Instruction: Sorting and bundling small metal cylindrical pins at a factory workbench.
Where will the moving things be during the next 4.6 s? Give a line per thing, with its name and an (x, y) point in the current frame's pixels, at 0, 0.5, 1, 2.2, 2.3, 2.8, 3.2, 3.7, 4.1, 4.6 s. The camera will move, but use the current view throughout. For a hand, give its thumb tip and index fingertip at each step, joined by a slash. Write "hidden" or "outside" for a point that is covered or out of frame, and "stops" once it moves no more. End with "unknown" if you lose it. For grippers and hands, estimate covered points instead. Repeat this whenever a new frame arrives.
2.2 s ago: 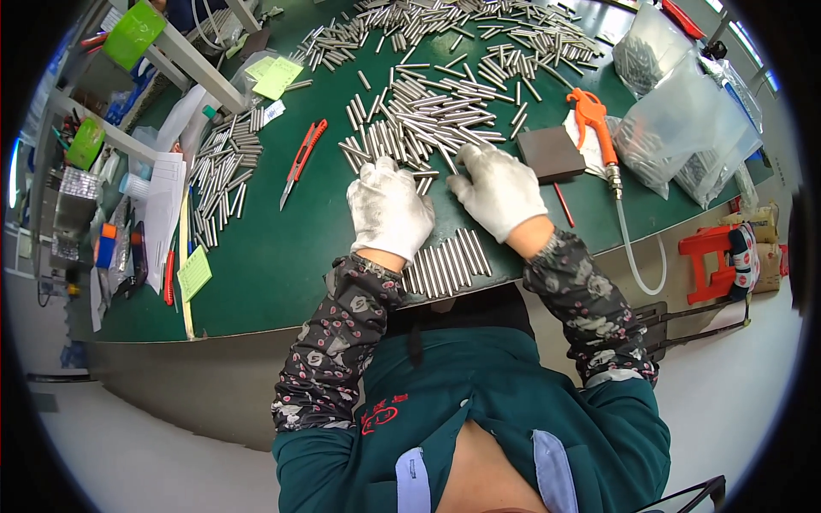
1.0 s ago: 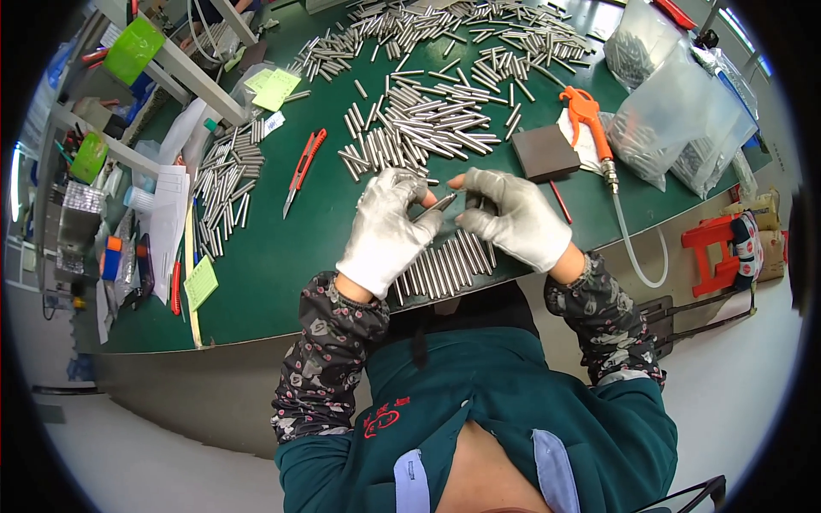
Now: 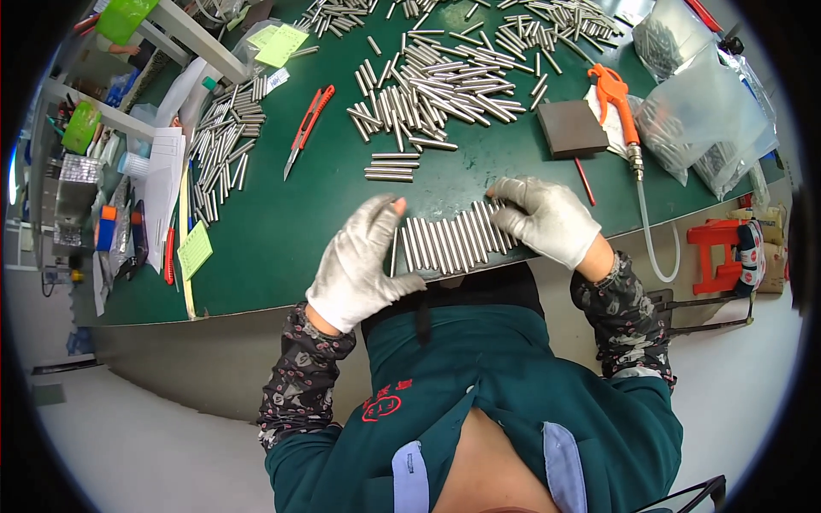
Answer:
small bunch of metal pins: hidden hidden hidden hidden hidden (433, 143) (437, 146) (457, 160) (469, 169) (481, 176)
left hand: (411, 284)/(405, 202) (426, 273)/(419, 206) (386, 192)/(386, 161) (396, 256)/(375, 218) (401, 258)/(376, 211) (422, 288)/(410, 215) (397, 203)/(388, 152) (417, 187)/(416, 151) (453, 175)/(455, 140) (460, 171)/(465, 162)
right hand: (498, 225)/(496, 191) (485, 270)/(480, 195) (465, 217)/(458, 170) (529, 245)/(540, 221) (525, 245)/(534, 210) (497, 269)/(487, 204) (452, 173)/(459, 142) (476, 168)/(481, 162) (500, 149)/(506, 144) (503, 151)/(499, 147)

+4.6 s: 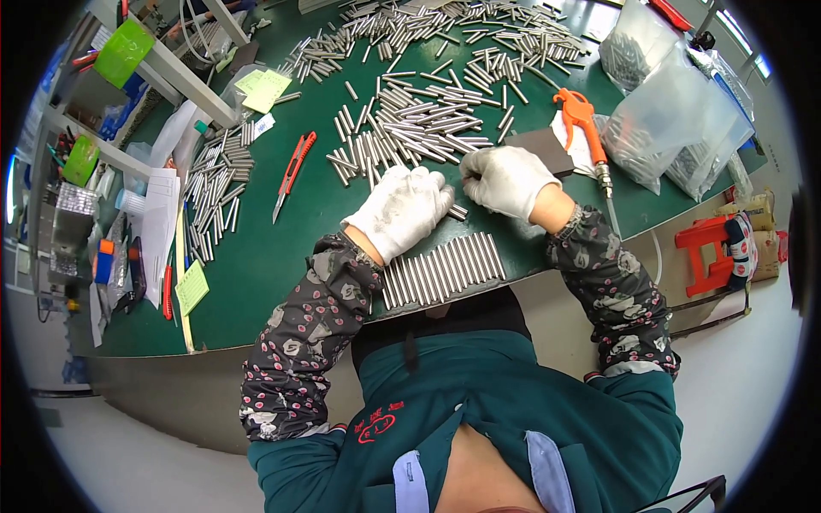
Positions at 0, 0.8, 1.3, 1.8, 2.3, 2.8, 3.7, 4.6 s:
brown sanding block: (544, 149) (544, 149) (544, 149) (544, 149) (544, 149) (531, 149) (542, 125) (542, 125)
small bunch of metal pins: (453, 210) (463, 176) (516, 252) hidden hidden hidden hidden hidden
small bunch of metal pins: hidden hidden hidden hidden hidden hidden (484, 180) (512, 241)
left hand: (433, 207)/(437, 197) (455, 197)/(449, 184) (313, 272)/(323, 264) (361, 328)/(357, 259) (375, 316)/(376, 250) (336, 262)/(323, 227) (330, 258)/(320, 227) (323, 259)/(316, 227)
right hand: (473, 184)/(469, 180) (474, 177)/(466, 170) (505, 232)/(502, 218) (506, 265)/(494, 218) (493, 283)/(479, 227) (533, 167)/(531, 159) (502, 192)/(502, 180) (517, 275)/(501, 208)

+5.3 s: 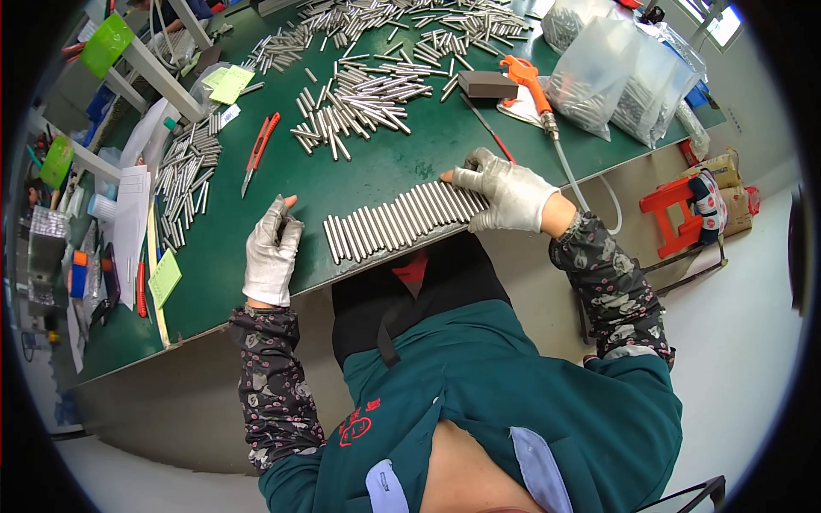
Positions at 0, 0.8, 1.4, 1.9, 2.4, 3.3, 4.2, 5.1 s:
orange air blow gun: (525, 77) (525, 77) (524, 79) (472, 143) (512, 273) (564, 304) (543, 308) (528, 301)
row of metal pins: (405, 219) (405, 219) (434, 214) (434, 214) (434, 214) hidden (439, 221) (429, 211)
left hand: (293, 226)/(284, 196) (295, 224)/(285, 195) (297, 231)/(288, 204) (364, 192)/(347, 122) (453, 263)/(461, 225) unknown
right hand: (476, 229)/(444, 176) (442, 238)/(420, 179) (537, 102)/(544, 97) (537, 217)/(536, 167) (515, 332)/(485, 296) (554, 326)/(552, 317) (541, 329)/(536, 318) (526, 328)/(524, 319)

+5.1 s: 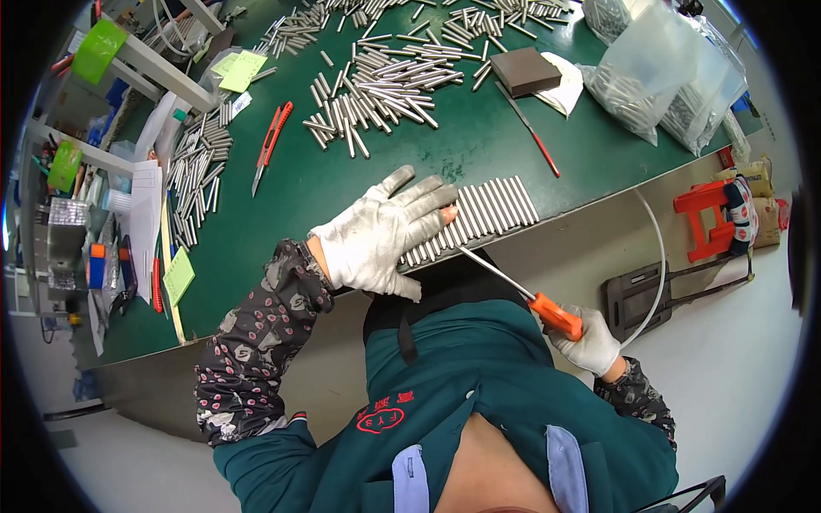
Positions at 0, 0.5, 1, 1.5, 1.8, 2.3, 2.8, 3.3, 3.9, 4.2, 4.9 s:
orange air blow gun: (557, 315) (542, 331) (536, 324) (531, 320) (523, 330) (538, 324) (524, 333) (522, 329) (518, 324) (532, 314) (554, 318)
row of metal pins: (458, 222) (453, 223) (447, 226) (443, 225) (442, 226) (445, 227) (444, 225) (433, 227) (440, 225) (442, 223) (460, 220)
left hand: (414, 303)/(453, 207) (412, 299)/(452, 208) (418, 302)/(453, 207) (381, 314)/(406, 226) (380, 312)/(407, 224) (383, 308)/(410, 220) (386, 308)/(409, 217) (367, 308)/(372, 212) (395, 307)/(401, 216) (395, 305)/(400, 215) (430, 298)/(435, 204)
right hand: (551, 342)/(550, 332) (546, 345)/(543, 337) (538, 344)/(538, 336) (531, 341)/(533, 334) (529, 344)/(525, 332) (536, 342)/(537, 336) (530, 350)/(527, 339) (526, 349)/(522, 338) (524, 337)/(526, 334) (531, 334)/(532, 330) (553, 339)/(550, 329)

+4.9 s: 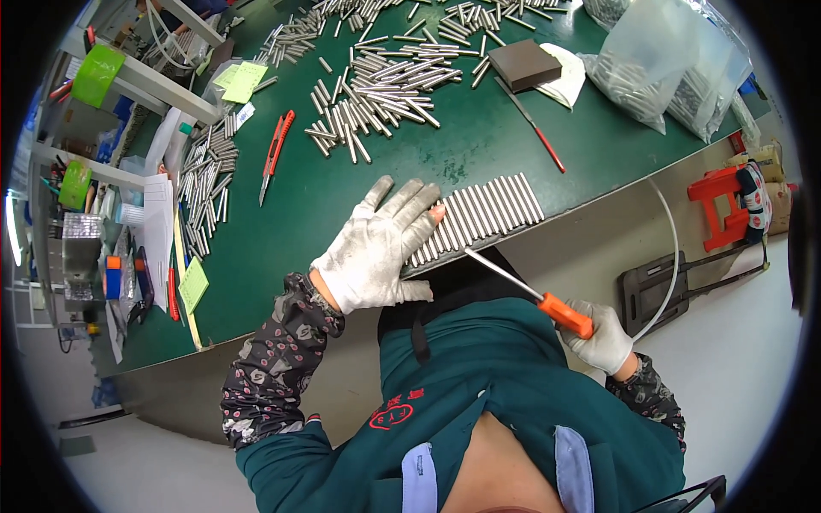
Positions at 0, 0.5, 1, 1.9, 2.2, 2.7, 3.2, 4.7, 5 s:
orange air blow gun: (566, 315) (574, 315) (572, 320) (594, 316) (590, 319) (594, 315) (591, 315) (625, 190) (632, 184)
row of metal pins: (462, 222) (466, 221) (466, 221) (473, 226) (470, 224) (456, 216) (457, 216) (443, 236) (443, 236)
left hand: (437, 300)/(439, 205) (437, 302)/(442, 206) (460, 291)/(480, 197) (492, 269)/(529, 191) (492, 270)/(528, 188) (507, 234)/(490, 163) (503, 226)/(483, 167) (229, 171)/(219, 164) (202, 184)/(197, 172)
right hand: (565, 337)/(562, 327) (571, 334)/(568, 323) (575, 338)/(569, 324) (586, 334)/(584, 324) (585, 335)/(586, 328) (584, 329)/(585, 324) (582, 329)/(586, 328) (607, 222)/(601, 201) (618, 215)/(610, 196)

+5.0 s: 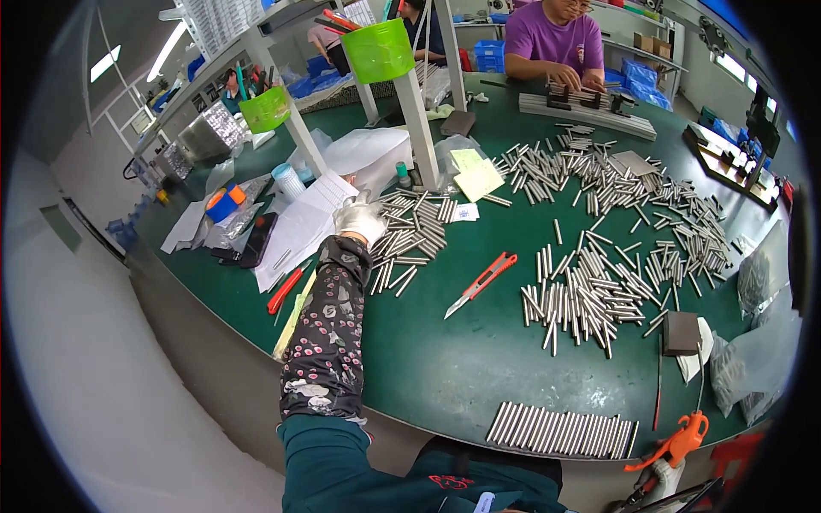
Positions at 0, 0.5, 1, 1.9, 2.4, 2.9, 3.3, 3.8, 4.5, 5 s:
orange air blow gun: (682, 442) (686, 440) (683, 446) (672, 457) (674, 457) (687, 432) (692, 424) (702, 414) (707, 401) (711, 390)
white printed paper sheets: (305, 227) (285, 233) (300, 228) (300, 228) (300, 228) (300, 228) (291, 230) (281, 219) (279, 232) (279, 232)
long pale yellow strip: (299, 305) (299, 305) (299, 305) (299, 305) (299, 305) (299, 305) (299, 305) (299, 305) (320, 239) (303, 267)
left hand: (378, 222)/(378, 206) (349, 181)/(343, 177) (439, 188)/(449, 172) (432, 170)/(431, 169) (437, 172)/(439, 170) (429, 201)/(438, 185) (338, 224)/(332, 213) (297, 219)/(289, 206) (346, 247)/(340, 228) (326, 301)/(322, 281)
right hand: (659, 462)/(662, 444) (671, 453)/(668, 440) (667, 462)/(675, 442) (651, 464)/(657, 454) (652, 469)/(663, 451) (661, 464)/(678, 439) (668, 457)/(676, 437) (672, 458)/(668, 452) (687, 403)/(682, 403) (692, 414)/(696, 403)

